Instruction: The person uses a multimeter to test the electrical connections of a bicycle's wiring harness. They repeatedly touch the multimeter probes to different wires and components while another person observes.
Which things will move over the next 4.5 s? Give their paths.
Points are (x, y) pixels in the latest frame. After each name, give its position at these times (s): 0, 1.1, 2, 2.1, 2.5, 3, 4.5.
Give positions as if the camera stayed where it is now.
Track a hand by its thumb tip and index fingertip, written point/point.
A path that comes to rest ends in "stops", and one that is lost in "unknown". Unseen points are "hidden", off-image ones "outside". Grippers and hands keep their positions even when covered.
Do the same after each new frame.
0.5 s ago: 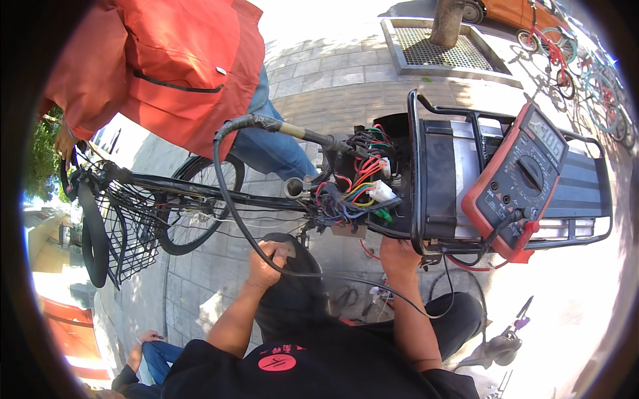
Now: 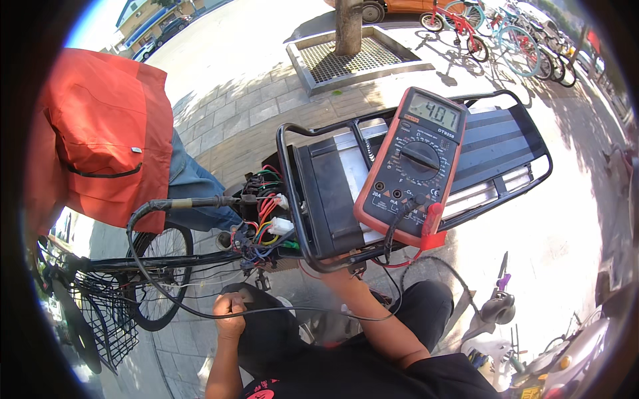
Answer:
right hand: (315, 256)/(317, 245) (322, 243)/(320, 235) (323, 242)/(323, 230) (322, 242)/(323, 230) (324, 244)/(323, 233) (324, 245)/(321, 233) (324, 253)/(321, 243)

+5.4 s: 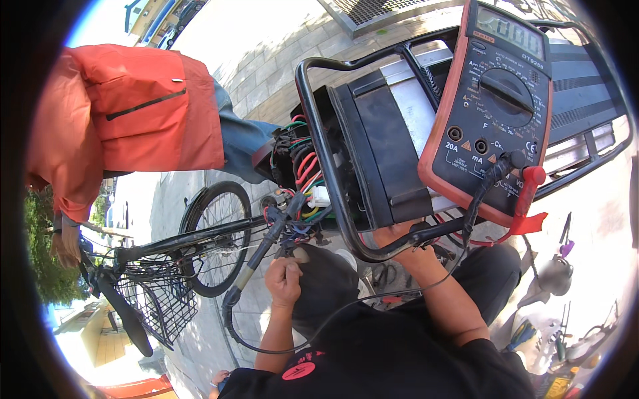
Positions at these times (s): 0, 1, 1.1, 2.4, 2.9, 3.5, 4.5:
black multimeter probe with taped handle and cable: (260, 253) (260, 253) (260, 253) (260, 253) (220, 170) (234, 186) (242, 182)
left hand: (293, 262)/(299, 263) (301, 261)/(306, 262) (301, 262)/(306, 263) (298, 184)/(295, 177) (314, 182)/(310, 176) (319, 191)/(314, 194) (312, 201)/(309, 180)
right hand: (383, 214)/(375, 205) (382, 205)/(378, 195) (381, 206)/(377, 195) (379, 200)/(380, 190) (378, 200)/(380, 188) (382, 203)/(381, 191) (385, 211)/(387, 200)

